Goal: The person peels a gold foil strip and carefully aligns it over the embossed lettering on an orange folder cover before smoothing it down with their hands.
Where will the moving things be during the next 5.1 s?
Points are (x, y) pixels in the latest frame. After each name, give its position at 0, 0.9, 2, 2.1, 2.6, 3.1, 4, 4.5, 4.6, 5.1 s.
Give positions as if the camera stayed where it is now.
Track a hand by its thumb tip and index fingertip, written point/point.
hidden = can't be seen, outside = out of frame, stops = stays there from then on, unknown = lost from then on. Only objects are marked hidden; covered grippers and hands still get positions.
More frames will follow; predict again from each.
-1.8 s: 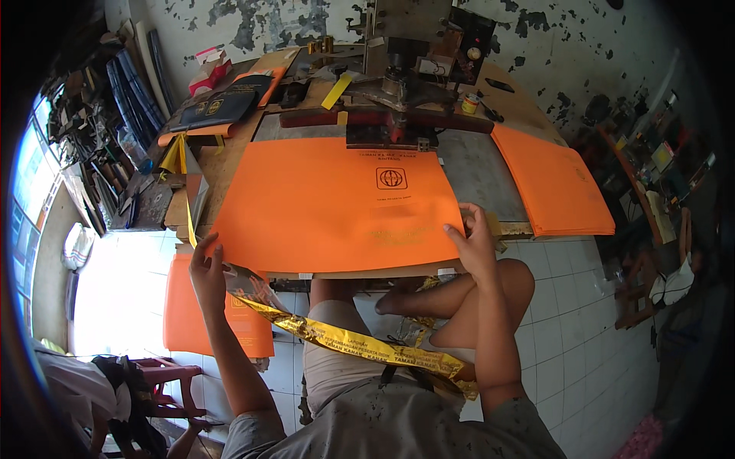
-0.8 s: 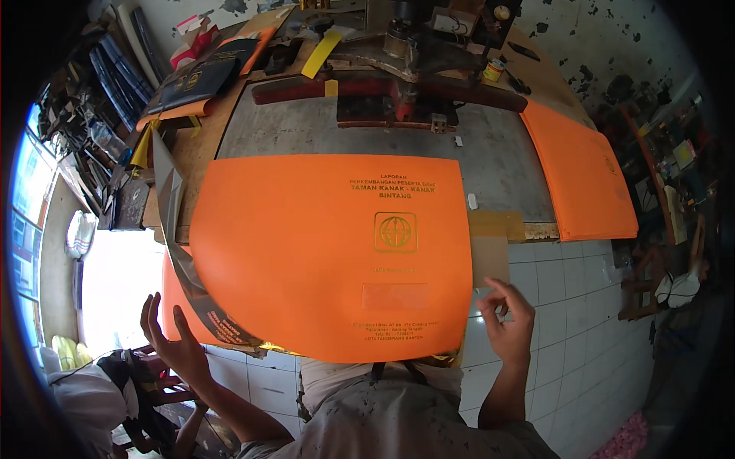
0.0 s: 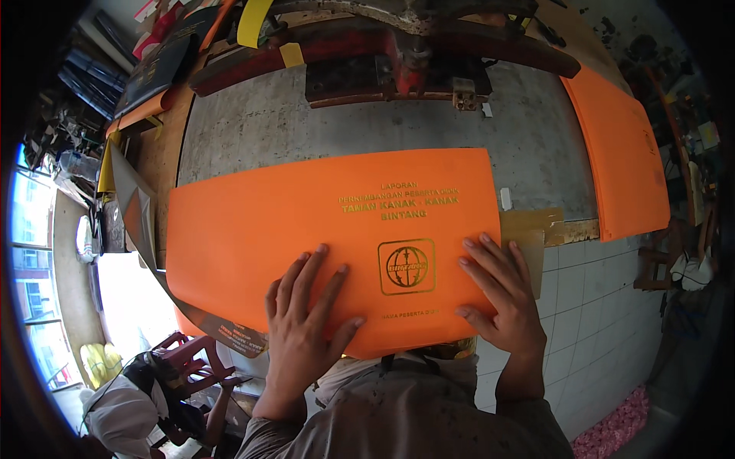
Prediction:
orange folder cover: (331, 247) (333, 245) (331, 240) (328, 244) (328, 239) (328, 238) (317, 238) (331, 221) (328, 206) (302, 179)
left hand: (358, 317)/(339, 268) (312, 291)/(279, 240) (315, 277)/(285, 226) unknown
right hand: (456, 310)/(464, 262) (440, 314)/(460, 242) (335, 271)/(357, 206) (361, 265)/(382, 201) (394, 269)/(414, 217) (474, 263)/(503, 233) (510, 246)/(529, 194) (594, 238)/(619, 202) (611, 231)/(633, 196) (675, 237)/(698, 198)

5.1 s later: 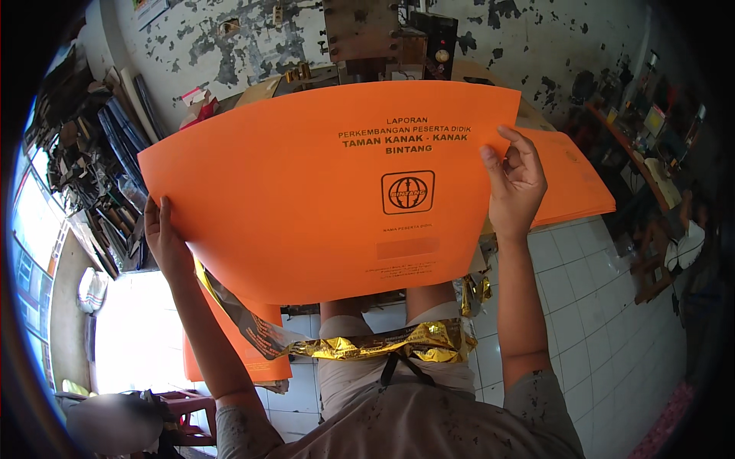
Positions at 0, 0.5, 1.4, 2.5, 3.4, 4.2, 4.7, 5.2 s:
orange folder cover: (328, 189) (318, 147) (316, 131) (318, 132) (328, 145) (337, 150) (338, 156) (333, 165)
left hand: (163, 201)/(160, 190) (153, 173)/(150, 164) (149, 152)/(145, 144) (147, 155)/(142, 146) (148, 170)/(140, 156) (156, 170)/(150, 154) (154, 174)/(147, 159) (145, 193)/(139, 177)
right hand: (485, 149)/(496, 129) (481, 104)/(490, 85) (486, 81)/(494, 59) (509, 90)/(519, 63) (529, 113)/(541, 82) (543, 130)/(559, 96) (544, 133)/(558, 99) (539, 139)/(554, 106)

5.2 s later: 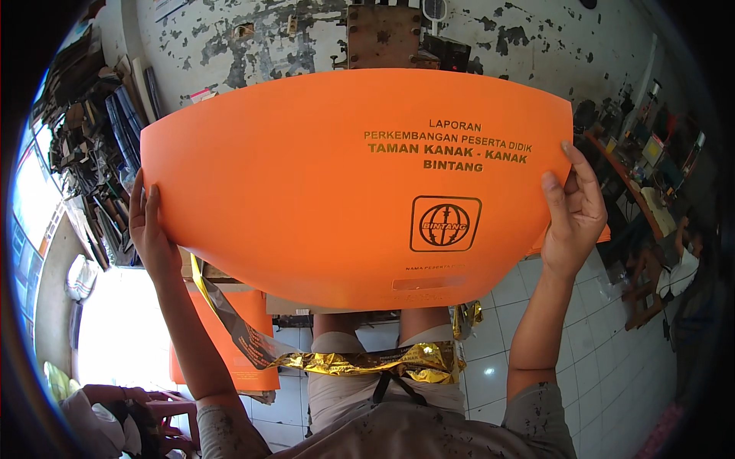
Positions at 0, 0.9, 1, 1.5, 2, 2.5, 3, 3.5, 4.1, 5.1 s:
orange folder cover: (351, 186) (337, 270) (337, 273) (333, 276) (332, 280) (332, 280) (331, 281) (332, 280) stops
left hand: (151, 190)/(145, 172) (226, 251)/(215, 232) (247, 255)/(235, 231) (383, 295)/(374, 268) unknown
right hand: (547, 174)/(563, 143) (434, 239)/(435, 222) (432, 248)/(434, 233) (392, 267)/(387, 253) (394, 266)/(388, 252) (393, 259)/(386, 249) (395, 256)/(388, 248) (386, 278)/(384, 253) (387, 273)/(385, 246) (396, 283)/(398, 258)

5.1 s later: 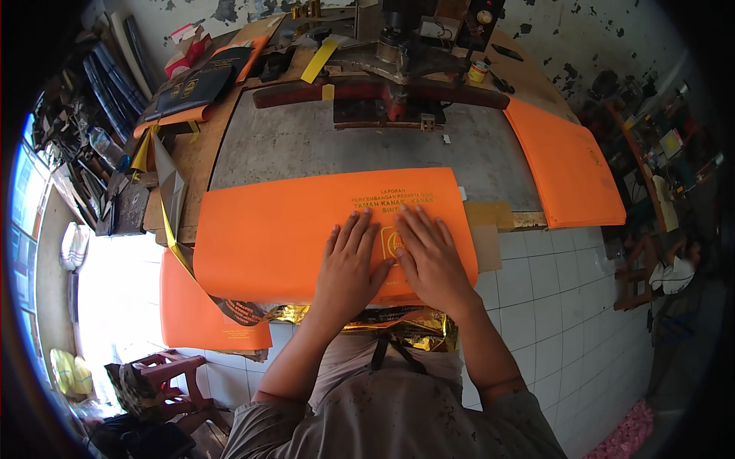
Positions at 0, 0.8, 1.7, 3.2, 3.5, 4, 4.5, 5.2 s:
orange folder cover: (333, 235) (332, 236) (341, 238) (543, 167) (565, 167) stops
right hand: (406, 247)/(409, 216) (429, 234)/(431, 211) (445, 239)/(468, 218) (564, 179)/(570, 163) (572, 187)/(580, 176) (580, 187)/(588, 178) (576, 193)/(581, 179) (480, 231)/(516, 222)

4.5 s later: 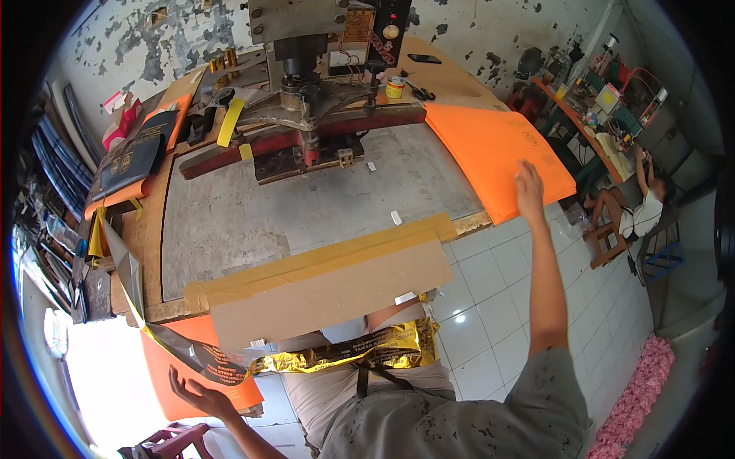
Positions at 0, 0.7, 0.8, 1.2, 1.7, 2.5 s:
orange folder cover: (195, 369) (198, 369) (196, 373) (192, 371) (190, 376) outside
left hand: (188, 379)/(173, 369) (241, 379)/(222, 377) (241, 381)/(222, 377) (242, 381)/(228, 377) (203, 395)/(206, 393) outside
right hand: (516, 180)/(518, 165) (427, 245)/(461, 227) (424, 245)/(461, 227) (428, 245)/(465, 227) (430, 246)/(466, 227) (279, 436)/(237, 389)

